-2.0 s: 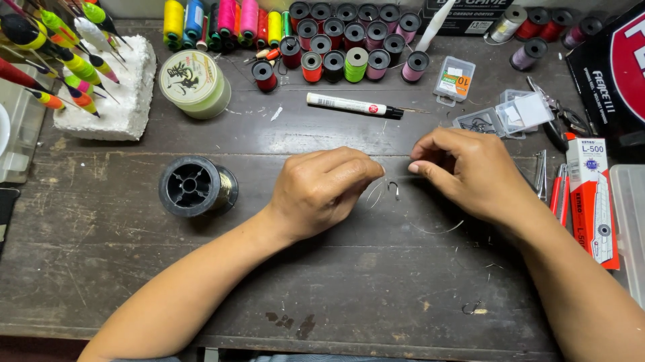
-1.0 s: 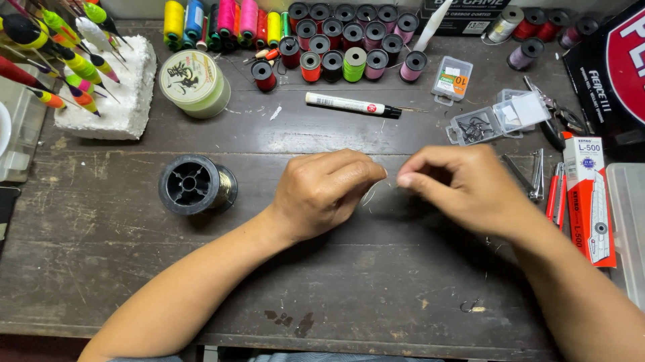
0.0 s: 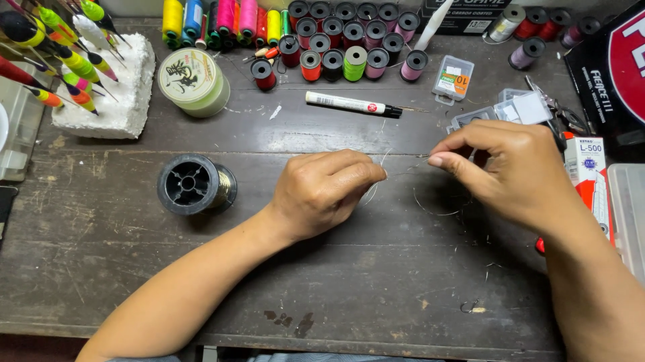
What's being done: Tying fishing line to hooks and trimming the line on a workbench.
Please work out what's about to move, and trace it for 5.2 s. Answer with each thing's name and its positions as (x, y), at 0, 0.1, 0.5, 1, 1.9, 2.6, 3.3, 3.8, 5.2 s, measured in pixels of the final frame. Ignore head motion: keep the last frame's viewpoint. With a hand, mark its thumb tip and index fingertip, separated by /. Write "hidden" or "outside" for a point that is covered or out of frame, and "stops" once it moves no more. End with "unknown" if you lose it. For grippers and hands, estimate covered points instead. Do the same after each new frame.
small dark fishing hook: (421, 156) (418, 158) hidden hidden (367, 219) stops
thin clear fishing line: (381, 173) (380, 173) (375, 186) (374, 188) (397, 173) (377, 187) (374, 189) (373, 188) (381, 182)
left hand: (367, 168)/(379, 175) (367, 167)/(379, 175) (363, 166)/(377, 173) (366, 166)/(377, 172) (368, 172)/(377, 178) (371, 174)/(375, 181) (364, 171)/(375, 174) (369, 172)/(372, 175) (381, 181)/(368, 190)
right hand: (432, 159)/(436, 155) (434, 158)/(435, 154) (444, 174)/(451, 182) (423, 242)/(420, 240) (444, 162)/(437, 160) (535, 93)/(530, 103) (435, 171)/(435, 169) (391, 183)/(402, 174) (386, 187)/(386, 181)

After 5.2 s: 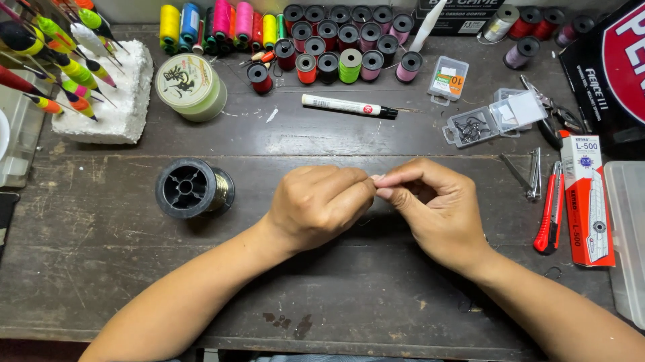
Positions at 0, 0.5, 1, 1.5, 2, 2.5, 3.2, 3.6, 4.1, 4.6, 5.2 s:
thin clear fishing line: (376, 183) (388, 174) (392, 180) (397, 189) (394, 206) (397, 207) (370, 197) (370, 189) (370, 187) (371, 185) (388, 174)
left hand: (375, 182)/(363, 191) (373, 174)/(377, 177) (370, 178)/(383, 184) (379, 192)/(390, 188) (380, 201)/(392, 202) (388, 205)/(394, 210) (381, 179)/(382, 180) (373, 164)/(375, 165) (370, 162)/(373, 159) (368, 162)/(374, 163) (381, 176)/(385, 180)
right hand: (381, 188)/(382, 181) (551, 99)/(547, 98) (547, 129)/(545, 127) (503, 182)/(504, 181) (545, 143)/(543, 139) (546, 124)/(540, 119) (446, 121)/(442, 126) (388, 180)/(387, 185) (392, 178)/(389, 171) (393, 176)/(395, 181) (393, 182)/(394, 186)

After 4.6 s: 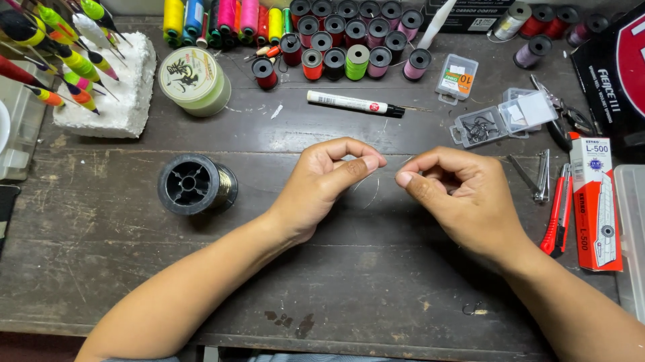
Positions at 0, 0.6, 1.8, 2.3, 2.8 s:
thin clear fishing line: (378, 186) (396, 174) (394, 184) (398, 184) (402, 172)
left hand: (376, 163)/(382, 163) (388, 176)/(392, 181) (387, 173)/(390, 179) (392, 181)/(390, 191) (390, 179)/(389, 188)
right hand: (400, 177)/(402, 182) (400, 183)/(401, 187) (401, 192)/(404, 201) (395, 194)/(394, 192) (396, 192)/(396, 195)

